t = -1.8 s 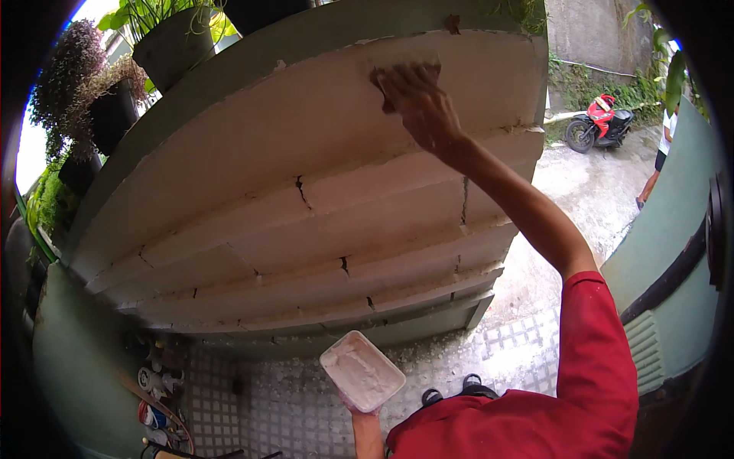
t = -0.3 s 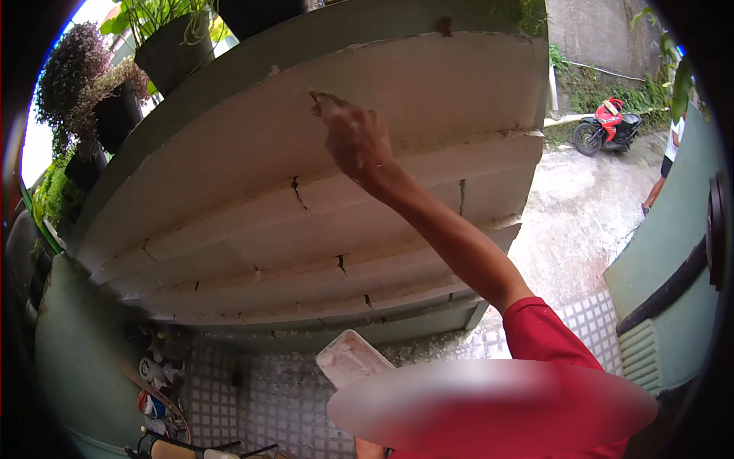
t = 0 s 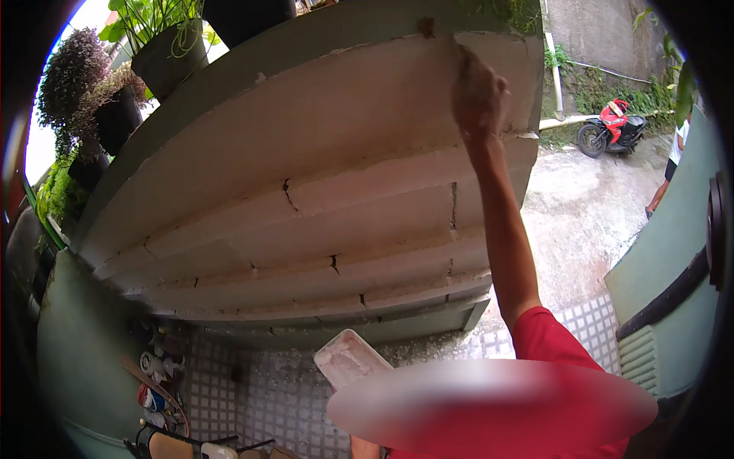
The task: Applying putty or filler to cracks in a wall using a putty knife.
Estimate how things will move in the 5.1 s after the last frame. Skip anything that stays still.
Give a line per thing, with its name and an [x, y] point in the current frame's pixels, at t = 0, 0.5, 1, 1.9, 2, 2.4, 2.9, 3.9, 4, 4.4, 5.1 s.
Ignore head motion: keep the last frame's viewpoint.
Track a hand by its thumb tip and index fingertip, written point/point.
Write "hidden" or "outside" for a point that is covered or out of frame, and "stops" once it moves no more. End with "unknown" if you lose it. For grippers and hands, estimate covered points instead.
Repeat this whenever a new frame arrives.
white plastic putty tub: [351, 360] [373, 352] [374, 337] [349, 346] [350, 345] [354, 341] [371, 333] [394, 302] [394, 298] [389, 279] [380, 285]
reddish putty knife: [458, 54] [371, 216] [382, 327] [358, 339] [359, 338] [361, 341] [379, 336] [414, 288] [419, 277] [425, 247] [371, 90]
left hand: [327, 374]/[343, 354] [335, 367]/[350, 340] [333, 330]/[371, 305] [315, 332]/[352, 319] [316, 330]/[354, 317] [321, 324]/[359, 315] [336, 317]/[377, 308] [354, 290]/[390, 268] [360, 284]/[393, 260] [349, 269]/[377, 252] [341, 283]/[366, 265]
right hand: [466, 64]/[456, 63] [374, 205]/[368, 201] [382, 309]/[382, 305] [357, 321]/[362, 319] [359, 318]/[364, 317] [360, 333]/[370, 330] [373, 328]/[373, 325] [420, 287]/[420, 280] [424, 280]/[422, 273] [431, 247]/[425, 236] [388, 120]/[382, 102]

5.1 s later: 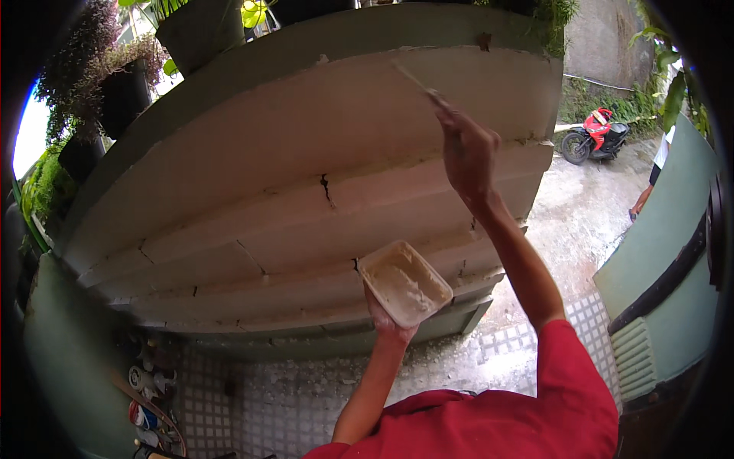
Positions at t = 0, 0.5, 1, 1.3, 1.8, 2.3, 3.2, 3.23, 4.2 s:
white plastic putty tub: [405, 283] [373, 314] [365, 322] [359, 324] [358, 328] [356, 333] [348, 344] [347, 344] hidden
reddish putty knife: [427, 91] [391, 121] [365, 118] [337, 96] [344, 133] [353, 116] [452, 83] [452, 84] [429, 103]
left hand: [365, 283]/[389, 265] [338, 316]/[360, 297] [331, 325]/[352, 305] [325, 328]/[345, 308] unknown
right hand: [440, 121]/[437, 103] [397, 137]/[387, 118] [372, 135]/[361, 117] [345, 118]/[332, 100] [359, 147]/[344, 134] [372, 113]/[373, 103] [452, 89]/[449, 74] [449, 91]/[447, 76] [419, 110]/[421, 95]

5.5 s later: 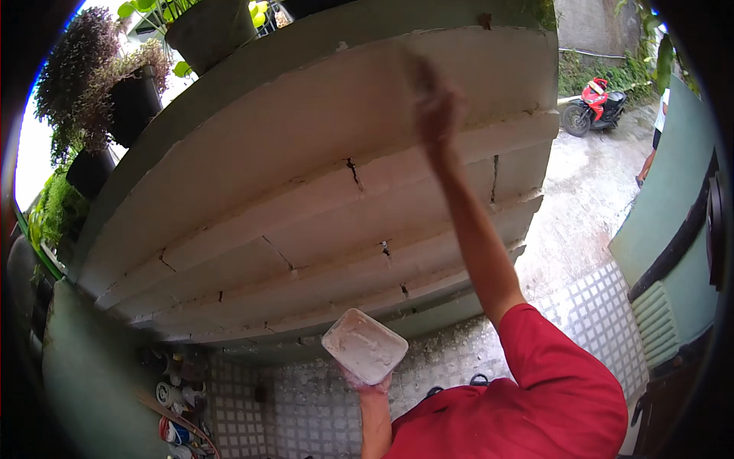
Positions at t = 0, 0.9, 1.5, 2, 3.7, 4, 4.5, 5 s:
white plastic putty tub: [365, 347] [375, 341] [385, 342] [384, 350] [374, 357] [374, 363] [365, 354] [318, 354]
reddish putty knife: [419, 71] [470, 128] [414, 126] [428, 80] [329, 133] [364, 105] [334, 85] [344, 115]
left hand: [338, 353]/[350, 331] [346, 349]/[361, 327] [354, 348]/[370, 327] [352, 357]/[369, 334] [346, 368]/[357, 342] [344, 377]/[353, 352] [334, 362]/[347, 337] [288, 361]/[304, 338]
right hand: [416, 81]/[412, 67] [487, 120]/[476, 121] [416, 101]/[408, 106] [428, 78]/[422, 85] [333, 156]/[338, 139] [371, 121]/[371, 115] [357, 95]/[340, 83] [364, 126]/[345, 111]

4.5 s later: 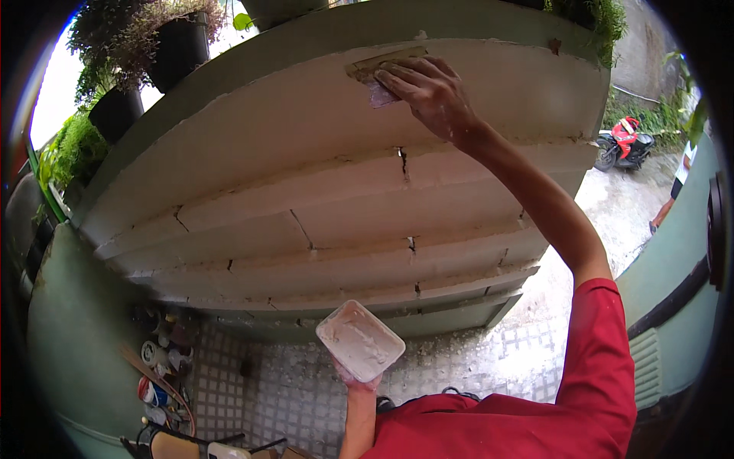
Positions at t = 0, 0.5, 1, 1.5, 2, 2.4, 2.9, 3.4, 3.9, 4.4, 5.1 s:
white plastic putty tub: [360, 341] [313, 334] [317, 330] [333, 325] [318, 329] [301, 329] [307, 328] [314, 323] [306, 325] [304, 332] [301, 342]
reddish putty knife: [378, 75] [381, 105] [392, 100] [453, 89] [412, 73] [329, 116] [350, 136] [333, 131] [325, 126] [386, 76] [348, 120]
left hand: [328, 343]/[345, 322] [282, 335]/[302, 316] [287, 333]/[304, 315] [306, 326]/[320, 309] [291, 336]/[304, 318] [274, 330]/[290, 312] [281, 330]/[297, 313] [287, 324]/[303, 308] [280, 327]/[295, 310] unknown
right hand: [398, 88]/[384, 74] [398, 119]/[383, 102] [412, 109]/[392, 93] [459, 100]/[451, 88] [422, 85]/[414, 65] [344, 129]/[325, 112] [354, 151]/[342, 131] [339, 145]/[330, 126] [337, 138]/[326, 118] [384, 83]/[386, 70] [353, 139]/[337, 121]

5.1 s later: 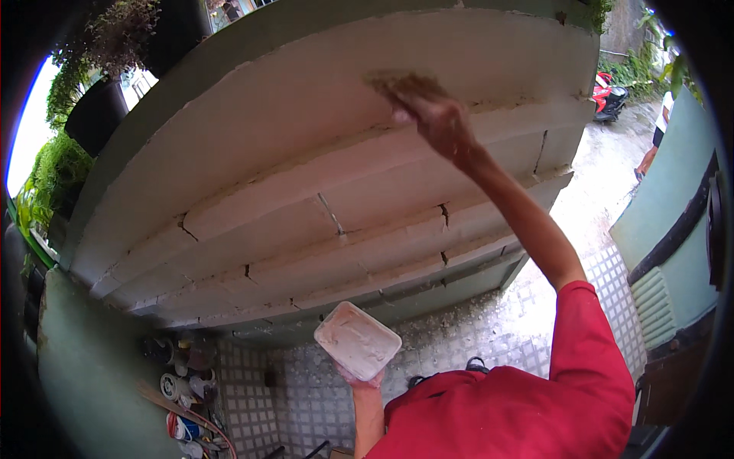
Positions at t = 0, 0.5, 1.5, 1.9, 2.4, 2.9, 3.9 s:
reddish putty knife: [400, 87] [393, 106] [366, 109] [449, 59] [341, 89] [320, 63] [397, 98]
right hand: [407, 108]/[389, 89] [407, 127]/[389, 112] [380, 121]/[361, 102] [448, 65]/[452, 55] [343, 99]/[343, 91] [328, 87]/[326, 78] [400, 80]/[388, 82]

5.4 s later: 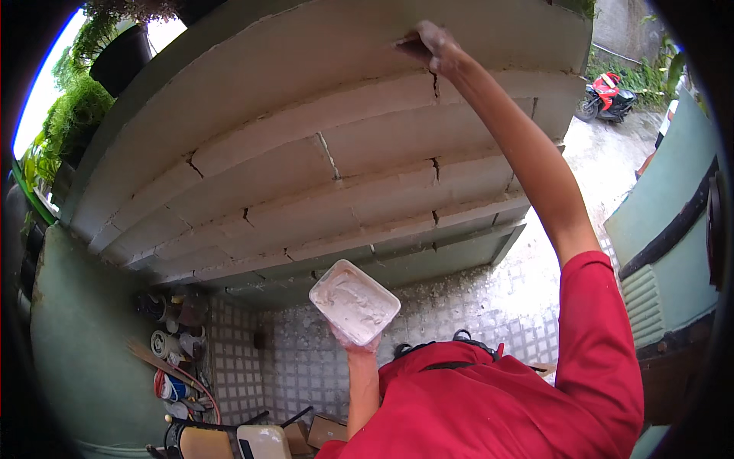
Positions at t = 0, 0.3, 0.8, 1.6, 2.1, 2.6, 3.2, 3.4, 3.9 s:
white plastic putty tub: [354, 302] [361, 297] [351, 298] [325, 296] [325, 289] stops
reddish putty knife: [412, 46] [401, 57] [470, 35] [361, 38] [366, 43] [417, 33] [337, 32] [388, 10] [353, 32]
left hand: [323, 310]/[339, 285] [331, 305]/[347, 280] [320, 305]/[337, 281] [296, 302]/[311, 280] [296, 296]/[310, 274] [298, 287]/[313, 265] [297, 287]/[312, 267] [296, 291]/[310, 269] [298, 294]/[311, 273]
right hand: [404, 28]/[394, 32] [393, 37]/[384, 41] [466, 45]/[468, 45] [365, 57]/[358, 38] [371, 58]/[364, 45] [423, 46]/[414, 39] [341, 47]/[340, 43] [385, 25]/[390, 15] [353, 36]/[351, 34]

